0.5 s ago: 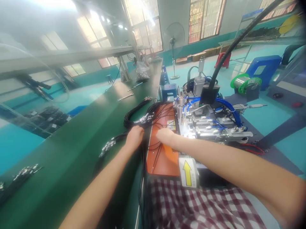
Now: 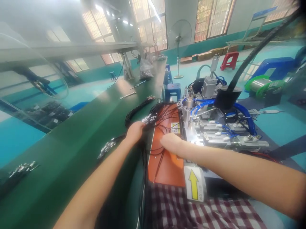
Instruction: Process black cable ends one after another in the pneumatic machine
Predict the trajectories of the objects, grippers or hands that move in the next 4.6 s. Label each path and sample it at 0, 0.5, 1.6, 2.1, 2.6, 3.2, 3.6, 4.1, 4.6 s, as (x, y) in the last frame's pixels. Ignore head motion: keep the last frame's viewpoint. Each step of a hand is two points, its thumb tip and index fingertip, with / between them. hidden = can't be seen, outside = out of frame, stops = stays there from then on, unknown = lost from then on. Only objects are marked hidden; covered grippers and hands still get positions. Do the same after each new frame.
single black cable: (162, 151) (163, 151) (161, 149) (159, 155) (151, 155) (164, 159) (172, 161) (180, 162) (169, 161)
left hand: (148, 130)/(147, 125) (154, 127)/(154, 123) unknown

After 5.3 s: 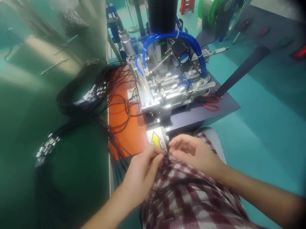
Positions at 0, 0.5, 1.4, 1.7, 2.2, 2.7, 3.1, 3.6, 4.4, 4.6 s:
single black cable: (130, 155) (128, 153) (122, 149) (119, 150) (119, 149) (118, 144) (117, 142) (117, 142) (117, 140) (117, 138)
left hand: (162, 156)/(163, 158) (163, 154)/(164, 155) (158, 142)/(154, 155) (156, 142)/(153, 153) (154, 139)/(155, 137) (155, 132)/(154, 138) (152, 126)/(151, 128) (152, 126)/(151, 129) (154, 129)/(154, 126) (156, 131)/(153, 127)
right hand: (171, 154)/(169, 148) (164, 150)/(167, 154) (168, 137)/(164, 136) (159, 138)/(162, 140) (160, 142)/(160, 147) (161, 137)/(162, 144) (158, 131)/(159, 136) (158, 126)/(154, 124) (154, 125)/(155, 129) (154, 126)/(156, 132)

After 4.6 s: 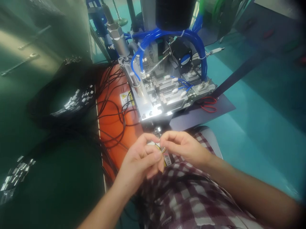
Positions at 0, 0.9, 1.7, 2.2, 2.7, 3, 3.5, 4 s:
left hand: (163, 150)/(158, 144) (158, 144)/(155, 148) (156, 144)/(155, 149) (156, 142)/(154, 148) (161, 145)/(158, 145) (161, 145)/(158, 149) (159, 145)/(158, 144) (150, 139)/(153, 138)
right hand: (159, 143)/(162, 149) (159, 143)/(159, 145) (159, 142)/(163, 147) (158, 144)/(159, 148) (161, 145)/(161, 150) (161, 141)/(160, 142) (159, 138)/(161, 143) (164, 128)/(162, 132)

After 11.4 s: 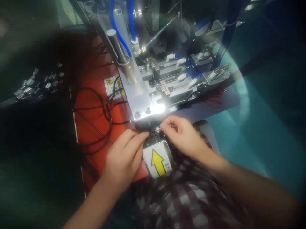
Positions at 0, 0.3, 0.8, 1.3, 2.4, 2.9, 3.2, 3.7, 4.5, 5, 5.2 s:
right hand: (162, 126)/(162, 132) (162, 125)/(162, 131) (160, 127)/(162, 131) (163, 127)/(163, 131) (160, 127)/(162, 131) (159, 127)/(162, 132) (162, 126)/(161, 129) (161, 126)/(161, 129) (160, 125)/(160, 131) (159, 128)/(155, 127) (162, 126)/(159, 129)

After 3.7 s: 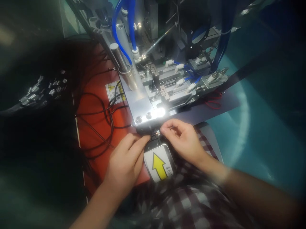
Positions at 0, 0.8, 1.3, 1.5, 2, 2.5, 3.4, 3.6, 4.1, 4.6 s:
left hand: (142, 147)/(150, 138) (143, 146)/(150, 138) (143, 146)/(149, 138) (143, 146)/(150, 138) (142, 146)/(150, 138) (141, 146)/(150, 138) (140, 146)/(154, 134) stops
right hand: (162, 129)/(162, 133) (160, 129)/(161, 134) (159, 131)/(156, 130) (162, 130)/(160, 132) (164, 129)/(164, 135) stops

